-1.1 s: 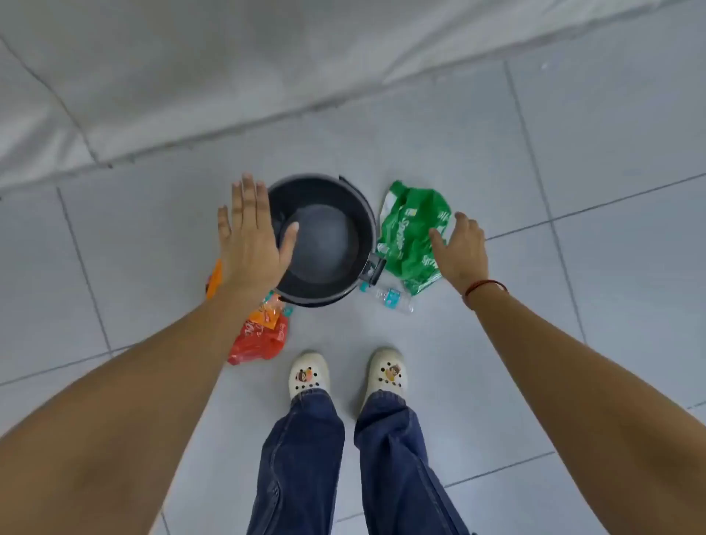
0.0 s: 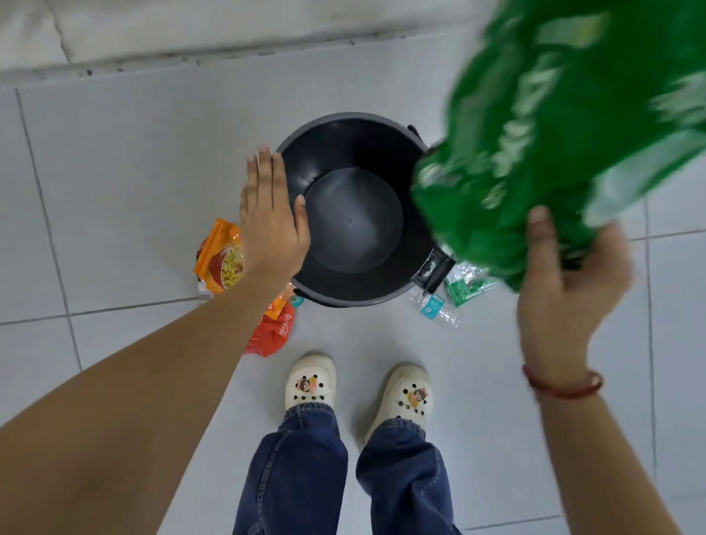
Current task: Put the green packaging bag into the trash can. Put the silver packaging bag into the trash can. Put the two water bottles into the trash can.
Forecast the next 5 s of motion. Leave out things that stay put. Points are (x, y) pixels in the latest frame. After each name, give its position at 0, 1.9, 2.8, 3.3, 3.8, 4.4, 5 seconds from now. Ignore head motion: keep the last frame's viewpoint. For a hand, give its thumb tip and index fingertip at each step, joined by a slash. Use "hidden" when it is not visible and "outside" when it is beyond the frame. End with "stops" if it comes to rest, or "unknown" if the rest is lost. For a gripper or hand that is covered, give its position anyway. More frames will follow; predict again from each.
green Sprite packaging bag: (563, 132) (376, 166) stops
silver and green packaging bag: (468, 282) (487, 232) (322, 224) stops
clear water bottle with teal label: (434, 307) (434, 307) (434, 307) (444, 305) (491, 279) (363, 217) (366, 224)
left hand: (297, 194)/(273, 153) (301, 194)/(272, 154) (301, 192)/(272, 152) (299, 192)/(271, 154) (299, 194)/(270, 154) (288, 195)/(267, 157) (272, 308)/(295, 262)
right hand: (544, 207)/(548, 212) (462, 253)/(462, 255) (491, 244)/(504, 234) (425, 295)/(456, 295) (454, 271)/(482, 259) (375, 236)/(383, 220) (430, 185)/(440, 182)

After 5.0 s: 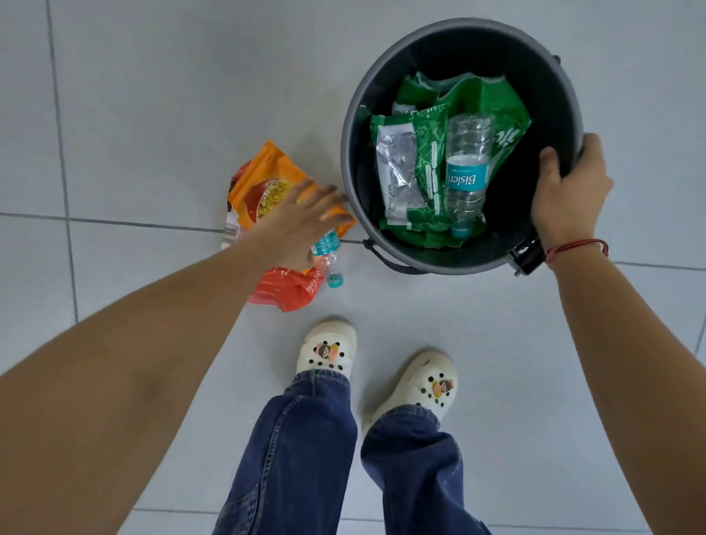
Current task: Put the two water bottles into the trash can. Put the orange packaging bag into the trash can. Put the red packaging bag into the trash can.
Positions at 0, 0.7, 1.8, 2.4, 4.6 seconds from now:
clear water bottle with teal label: (325, 245) (426, 181) (397, 174) hidden hidden
orange snack bag: (274, 196) (274, 196) (315, 228) (432, 124) (397, 124)
red Coca-Cola packaging bag: (281, 283) (281, 283) (281, 283) (281, 283) (473, 195)
left hand: (309, 258)/(346, 212) (463, 213)/(428, 177) (287, 219)/(278, 214) (372, 112)/(378, 91) (479, 220)/(501, 160)
right hand: (557, 147)/(563, 147) (557, 146)/(556, 152) (553, 146)/(558, 148) (555, 147)/(554, 151) (548, 160)/(554, 154)

